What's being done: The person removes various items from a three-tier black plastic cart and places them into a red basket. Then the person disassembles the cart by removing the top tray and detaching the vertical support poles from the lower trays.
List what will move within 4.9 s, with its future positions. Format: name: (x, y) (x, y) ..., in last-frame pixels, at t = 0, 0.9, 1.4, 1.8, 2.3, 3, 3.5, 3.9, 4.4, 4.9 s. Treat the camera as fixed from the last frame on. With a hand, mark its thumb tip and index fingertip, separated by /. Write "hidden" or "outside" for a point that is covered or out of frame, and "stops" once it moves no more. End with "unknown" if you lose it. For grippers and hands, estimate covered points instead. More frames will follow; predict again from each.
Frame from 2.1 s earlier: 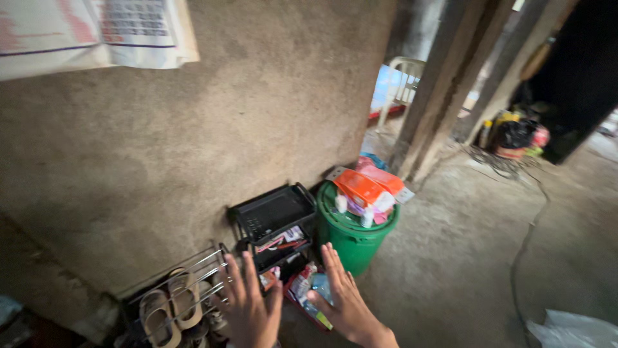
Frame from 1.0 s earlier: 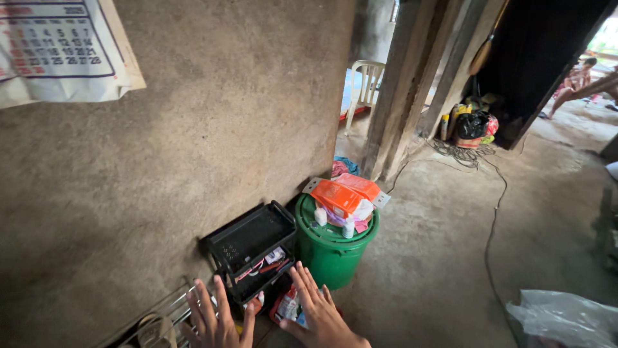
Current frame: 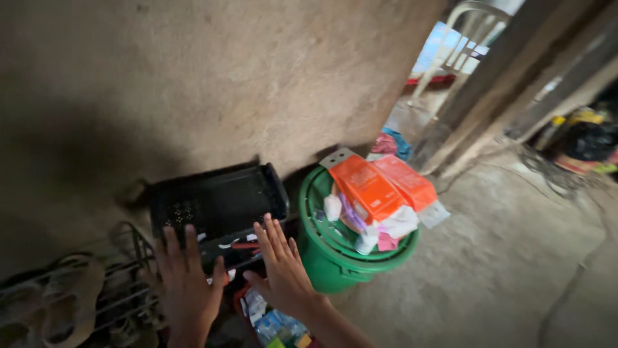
gray phone case: hidden (228, 234) (228, 234) (228, 234) (225, 232) (261, 245) (265, 252) (284, 271) (276, 298) (274, 299)
clear phone case with white ring: hidden (229, 237) (229, 237) (229, 237) (226, 235) (219, 250) (245, 255) (281, 275) (276, 303) (274, 303)
left hand: (220, 260)/(188, 229) (232, 280)/(220, 266) (224, 256)/(220, 239) (221, 248)/(220, 237) (220, 258)/(213, 244) (226, 256)/(205, 250) (252, 269)/(230, 252) (275, 292)/(273, 283) (263, 300)/(258, 283) (260, 301)/(258, 281)
right hand: (247, 277)/(260, 224) (251, 286)/(254, 260) (248, 269)/(248, 248) (250, 277)/(249, 248) (248, 276)/(251, 246) (263, 251)/(262, 246) (266, 259)/(263, 257) (289, 276)/(289, 268) (282, 302)/(280, 287) (282, 299)/(276, 284)

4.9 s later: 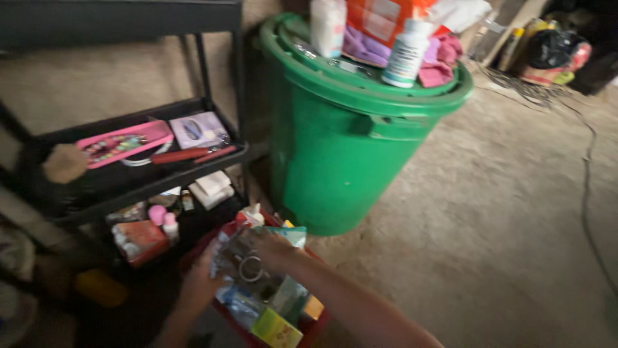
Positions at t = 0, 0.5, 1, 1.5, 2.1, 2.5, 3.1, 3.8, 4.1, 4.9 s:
pink phone case with bead strap: (124, 143) (124, 143) (137, 132) (123, 109) (263, 204) (275, 262) (220, 194) stops
brown fluffy pom-pom: (65, 163) (65, 163) (65, 163) (47, 145) (199, 226) (217, 283) hidden hidden hidden hidden
red cosmetic tube: (180, 155) (180, 155) (180, 155) (180, 155) (180, 155) (180, 155) (180, 155) (183, 141) (179, 148) (138, 126)
bunch of small scissors, tweezers and pink pen: (215, 153) (215, 153) (215, 153) (215, 153) (215, 153) (215, 153) (215, 153) (215, 153) (215, 153) (190, 145)
left hand: (224, 273)/(213, 241) (125, 186)/(123, 167) (125, 166)/(117, 139) (105, 139)/(105, 123) (238, 245)/(246, 222) (249, 286)/(256, 272) (180, 184)/(173, 160) (187, 157)/(179, 151) (185, 171)/(174, 163) (162, 138)/(170, 137)
right hand: (262, 259)/(247, 238) (190, 172)/(181, 150) (202, 171)/(182, 150) (193, 155)/(191, 134) (300, 206)/(290, 193) (294, 274)/(298, 248) (229, 170)/(214, 158) (210, 145)/(212, 146) (216, 161)/(210, 152) (211, 164)/(204, 159)

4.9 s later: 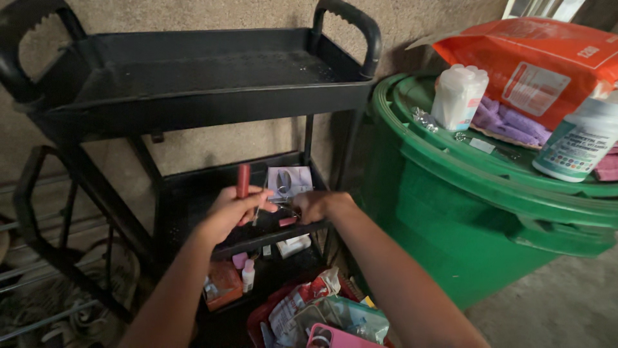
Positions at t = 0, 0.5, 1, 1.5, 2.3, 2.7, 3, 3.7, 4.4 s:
red cosmetic tube: (243, 184) (232, 183) (215, 187) (305, 275) hidden hidden hidden hidden hidden
thin metal stick: (259, 205) (258, 203) (244, 191) hidden hidden hidden hidden hidden hidden
bunch of small scissors, tweezers and pink pen: (289, 215) (286, 216) (294, 185) (355, 288) outside outside outside hidden hidden
flat lilac packet: (290, 182) (290, 182) (290, 182) (290, 182) (290, 182) (290, 182) (290, 182) (290, 182) (277, 178)
left hand: (262, 197)/(269, 195) (256, 195)/(265, 187) (247, 193)/(251, 196) (328, 291)/(330, 294) outside/(350, 346) outside/(329, 330) outside/(330, 343) (279, 220)/(274, 213) (260, 170)/(255, 173)
right hand: (302, 228)/(295, 218) (302, 230)/(296, 218) (288, 186)/(285, 177) (340, 287)/(336, 287) outside outside outside (320, 221)/(313, 204) (295, 179)/(297, 174)

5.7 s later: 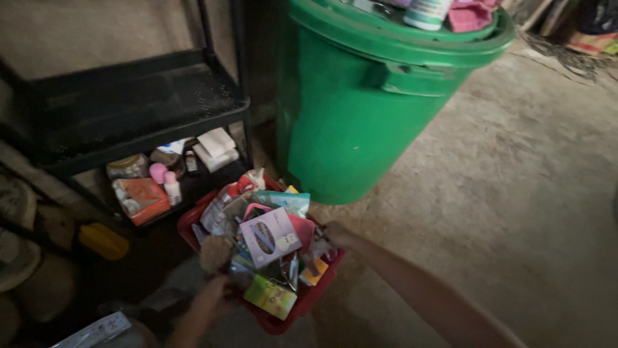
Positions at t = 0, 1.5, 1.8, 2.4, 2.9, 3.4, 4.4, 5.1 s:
red plastic basket: (261, 251) (340, 231) stops
orange box: (142, 199) (142, 199) (142, 199) (142, 199) (166, 197) (159, 196) (291, 228) (288, 232)
pair of small pink-capped bottles: (166, 182) (166, 182) (166, 182) (166, 182) (168, 171) (185, 179) (331, 243) (334, 255)
left hand: (233, 278)/(238, 278) (254, 228)/(221, 195) (209, 213)/(186, 184) (156, 200)/(148, 177) (161, 195)/(151, 184) (168, 205)/(152, 189) (307, 248)/(276, 211) (294, 287)/(277, 275)
right hand: (317, 231)/(313, 237) (330, 230)/(330, 203) (256, 230)/(246, 203) (192, 202)/(194, 180) (178, 187)/(170, 166) (197, 190)/(199, 183) (336, 240)/(319, 231) (343, 251)/(332, 237)

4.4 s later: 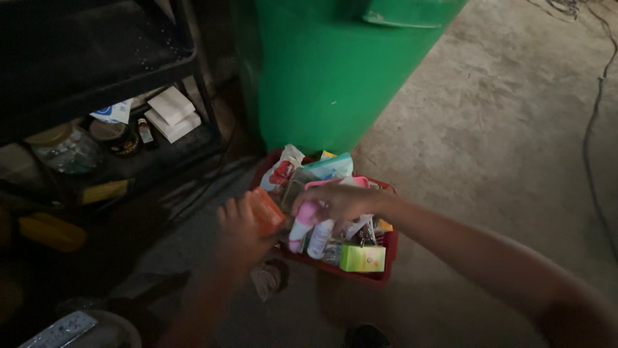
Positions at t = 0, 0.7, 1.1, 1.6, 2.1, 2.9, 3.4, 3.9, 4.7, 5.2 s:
brown fluffy pom-pom: (267, 278) (267, 278) (275, 276) (285, 272) (295, 268) (308, 203) stops
pair of small pink-capped bottles: (311, 227) (314, 236) (327, 248) (312, 242) (332, 237) stops
clear jar with tan lid: (66, 148) (66, 148) (66, 148) (66, 148) (66, 148) (66, 148) (66, 148) (73, 150) (203, 262) (197, 269)
left hand: (284, 234)/(244, 194) (274, 273)/(255, 261) (308, 270)/(300, 244) (287, 288)/(290, 270) (315, 280)/(306, 254) (242, 201)/(242, 188) (106, 160)/(78, 138) (99, 145)/(82, 129) (215, 276)/(192, 235) (182, 216)/(141, 193)
right hand: (316, 224)/(296, 215) (325, 233)/(311, 218) (346, 247)/(339, 228) (336, 247)/(316, 228) (343, 253)/(329, 211) (303, 188)/(305, 166) (167, 180)/(164, 164) (170, 182)/(162, 170) (201, 214)/(191, 198) (201, 205)/(189, 189)

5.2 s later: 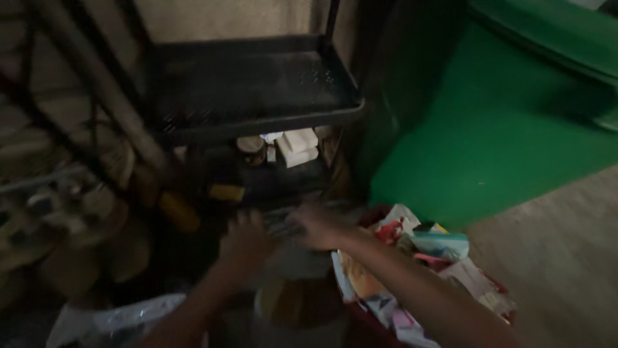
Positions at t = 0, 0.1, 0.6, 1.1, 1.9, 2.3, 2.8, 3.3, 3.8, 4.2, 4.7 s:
white and blue packet: (271, 137) (271, 137) hidden hidden (298, 176) (306, 176) (312, 177) (326, 178) (422, 311) outside outside
small flat yellow item: (227, 192) (227, 192) (227, 192) (227, 192) (234, 194) (249, 157) (249, 157) (252, 175) outside outside hidden
small dark jar: (251, 149) (251, 149) (251, 149) (251, 149) (251, 149) (249, 152) (246, 157) (242, 163) (356, 328) outside hidden
left hand: (282, 248)/(255, 213) (269, 204)/(253, 172) (278, 168)/(265, 135) (280, 159)/(276, 137) (242, 190)/(236, 175) (249, 163)/(239, 158) (249, 166)/(241, 146) (250, 185)/(238, 150) outside/(367, 308) outside outside/(347, 310)
right hand: (298, 241)/(291, 221) (296, 226)/(292, 202) (294, 204)/(297, 190) (300, 186)/(317, 174) (309, 183)/(317, 177) (318, 183)/(323, 178) (322, 185)/(325, 180) (332, 181)/(337, 170) (410, 285)/(412, 246) (432, 342)/(418, 290) (442, 339)/(439, 290)

